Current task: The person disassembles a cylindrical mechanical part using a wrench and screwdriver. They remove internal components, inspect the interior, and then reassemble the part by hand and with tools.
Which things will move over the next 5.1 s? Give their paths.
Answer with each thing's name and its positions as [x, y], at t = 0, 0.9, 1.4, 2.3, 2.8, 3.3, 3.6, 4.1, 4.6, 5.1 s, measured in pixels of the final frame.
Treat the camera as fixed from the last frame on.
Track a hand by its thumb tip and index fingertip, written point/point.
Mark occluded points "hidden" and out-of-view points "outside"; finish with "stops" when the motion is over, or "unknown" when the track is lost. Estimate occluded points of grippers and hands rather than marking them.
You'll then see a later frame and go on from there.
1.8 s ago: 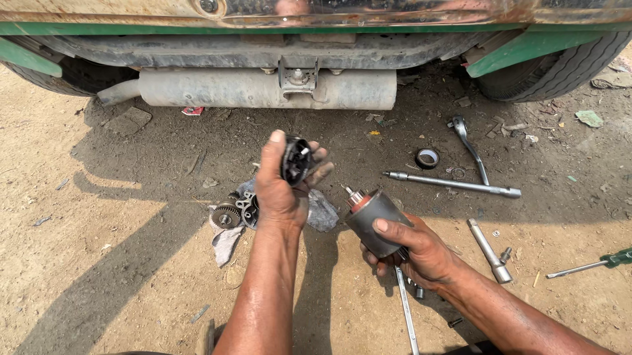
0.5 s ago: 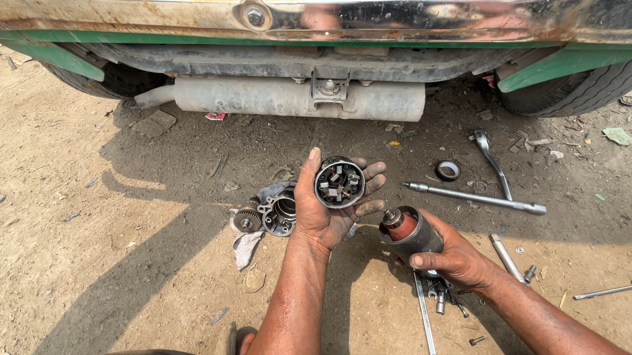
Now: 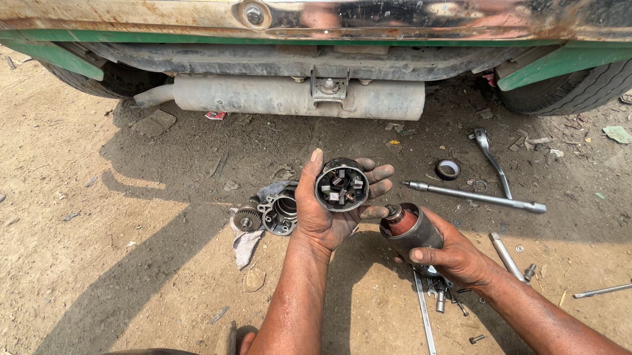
round motor end cap with brush holder: [342, 186] [345, 184] [355, 188] [361, 196] [355, 196] [337, 185] [342, 186] [350, 189] [357, 200] [394, 219]
black cylindrical motor body with armature: [412, 232] [417, 227] [422, 231] [418, 219] [413, 225] [406, 237] [384, 255] [365, 266] [363, 263] [377, 266]
left hand: [313, 154]/[369, 163] [320, 152]/[369, 169] [337, 152]/[378, 177] [346, 163]/[371, 181] [337, 161]/[373, 183] [310, 159]/[357, 171] [317, 162]/[355, 167] [318, 147]/[364, 178] [328, 154]/[371, 196] [370, 176]/[397, 225]
right hand: [413, 254]/[398, 217] [416, 244]/[404, 210] [434, 258]/[410, 212] [405, 247]/[413, 200] [401, 257]/[407, 206] [389, 269]/[397, 215] [372, 291]/[374, 230] [362, 296]/[370, 251] [377, 274]/[380, 227] [395, 251]/[405, 193]

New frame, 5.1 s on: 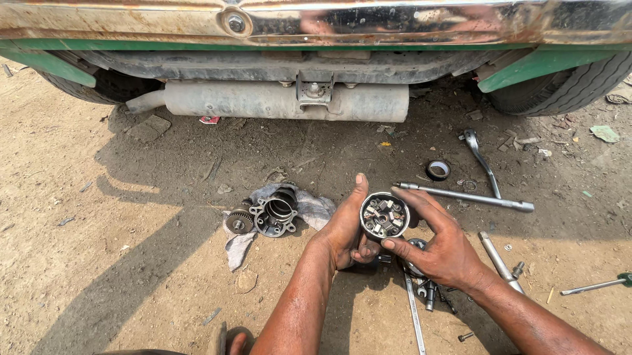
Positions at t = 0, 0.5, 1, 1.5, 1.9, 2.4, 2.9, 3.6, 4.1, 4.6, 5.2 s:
round motor end cap with brush holder: [384, 216] [375, 200] [336, 164] [338, 169] [349, 177] [340, 176] [333, 190] [340, 220] [323, 213] stops
black cylindrical motor body with armature: [367, 262] [367, 262] [373, 188] [362, 253] [374, 243] [379, 239] [383, 246] stops
green-handled screwdriver: [609, 283] [609, 283] [609, 283] [609, 283] [609, 283] [609, 283] [609, 283] [507, 227] [363, 223] [393, 230] [376, 220]
left hand: [361, 174]/[387, 222] [349, 168]/[384, 199] [306, 144]/[355, 166] [311, 142]/[360, 163] [323, 149]/[360, 159] [314, 153]/[350, 158] [318, 169]/[339, 181] [332, 203]/[327, 196] [377, 184]/[385, 194] [389, 207]/[394, 209] [370, 181]/[369, 189]
right hand: [385, 247]/[395, 190] [395, 237]/[410, 170] [365, 200]/[361, 177] [356, 283]/[378, 240] [367, 273]/[392, 233] [371, 264]/[395, 222] [544, 247]/[547, 232] [496, 209]/[498, 210] [379, 208]/[373, 190] [398, 218]/[406, 202] [397, 211]/[397, 208]

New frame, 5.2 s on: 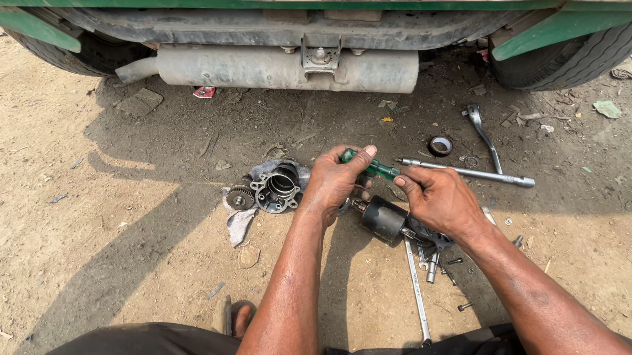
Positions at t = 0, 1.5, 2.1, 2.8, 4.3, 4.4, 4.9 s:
round motor end cap with brush holder: [343, 204] [343, 204] [343, 204] [343, 204] [343, 204] [343, 204] [349, 175]
green-handled screwdriver: [391, 175] [364, 153] [382, 159] [347, 157] [384, 149] [380, 149] [391, 170]
long silver ring wrench: [417, 291] [457, 163] [478, 152] [486, 141] [526, 187] stops
left hand: [373, 151]/[371, 160] [359, 156]/[357, 156] [378, 161]/[378, 164] [345, 147]/[357, 147] [344, 134]/[338, 134] [342, 134]/[337, 134] [388, 161]/[382, 152]
right hand: [399, 182]/[399, 180] [478, 197]/[465, 173] [453, 186]/[484, 150] [454, 161]/[452, 142] [429, 164]/[429, 156] [422, 172]/[423, 164] [395, 200]/[399, 182]

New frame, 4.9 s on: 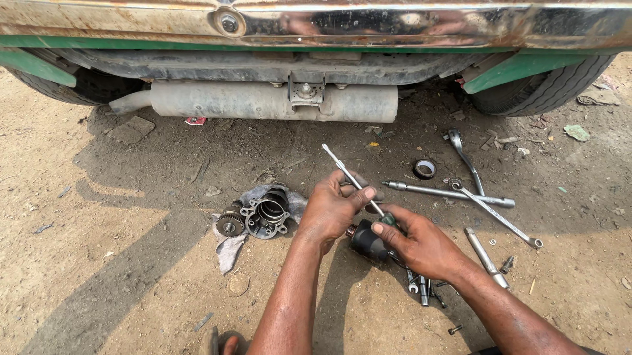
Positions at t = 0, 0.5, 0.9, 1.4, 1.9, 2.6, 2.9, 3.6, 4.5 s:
round motor end cap with brush holder: [326, 204] [333, 194] [330, 174] [381, 212] [386, 213] [399, 237] [354, 207] [314, 201] [318, 236]
green-handled screwdriver: [371, 202] [399, 192] [405, 185] [411, 188] [415, 203] [434, 180] [431, 189] [384, 213] [379, 236]
left hand: [370, 192]/[364, 183] [327, 224]/[326, 178] [346, 199]/[321, 155] [343, 183]/[374, 187] [365, 189]/[385, 195] [384, 199]/[405, 220] [338, 175]/[357, 186] [300, 172]/[317, 177] [320, 196]/[325, 199]
right hand: [378, 228]/[383, 210] [404, 218]/[400, 210] [409, 205]/[400, 192] [386, 215]/[401, 206] [385, 222]/[395, 211] [410, 202]/[419, 190] [437, 228]/[430, 185] [394, 230]/[398, 217] [388, 248]/[386, 233]

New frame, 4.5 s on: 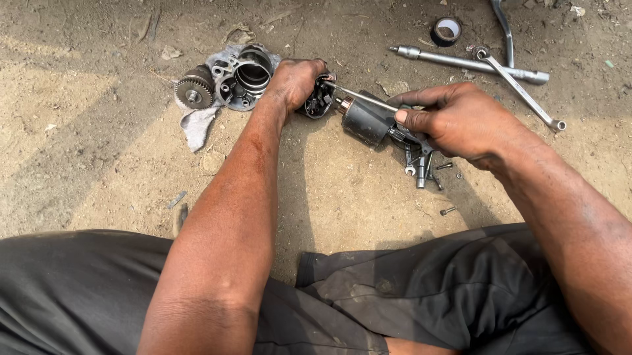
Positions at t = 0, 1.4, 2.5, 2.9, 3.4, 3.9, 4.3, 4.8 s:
round motor end cap with brush holder: [318, 97] [321, 97] [306, 70] [301, 67] [308, 72] [307, 63] [306, 67] [304, 68]
green-handled screwdriver: [391, 108] [397, 78] [394, 105] [379, 108] [370, 119] [352, 107] [352, 122] [361, 123]
left hand: [321, 64]/[327, 70] [316, 65]/[321, 80] [288, 42]/[309, 37] [278, 43]/[299, 34] [291, 42]/[308, 42] [288, 32]/[307, 31] [292, 38]/[308, 35] [286, 42]/[306, 38]
right hand: [401, 122]/[399, 107] [412, 81]/[434, 60] [408, 117]/[401, 98] [393, 125]/[386, 101] [394, 125]/[376, 121] [368, 145]/[360, 112] [365, 145]/[358, 130] [373, 154]/[374, 122]

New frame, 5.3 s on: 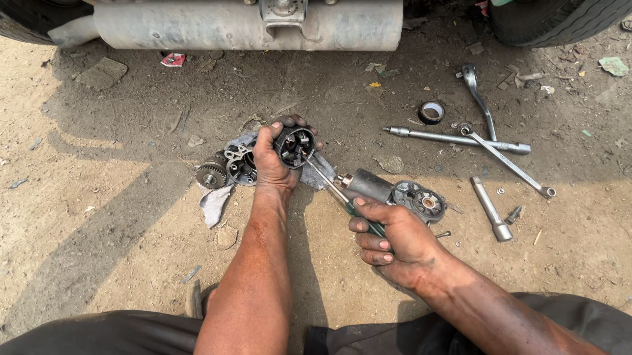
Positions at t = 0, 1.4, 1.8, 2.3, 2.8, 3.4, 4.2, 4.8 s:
round motor end cap with brush holder: [295, 146] [298, 139] [298, 138] [303, 143] [307, 145] [308, 148] stops
green-handled screwdriver: [348, 204] [365, 159] [366, 150] [361, 153] [366, 150] [372, 149] [377, 147] [379, 148]
left hand: [275, 123]/[292, 119] [275, 123]/[293, 112] [277, 128]/[295, 114] [281, 130]/[299, 119] [286, 133]/[305, 122] [287, 134]/[306, 124] stops
right hand: [360, 205]/[344, 196] [402, 165]/[410, 152] [383, 166]/[392, 130] [380, 166]/[382, 132] [398, 155]/[401, 133] [401, 150]/[416, 134] [399, 151]/[418, 119] [415, 147]/[421, 129]

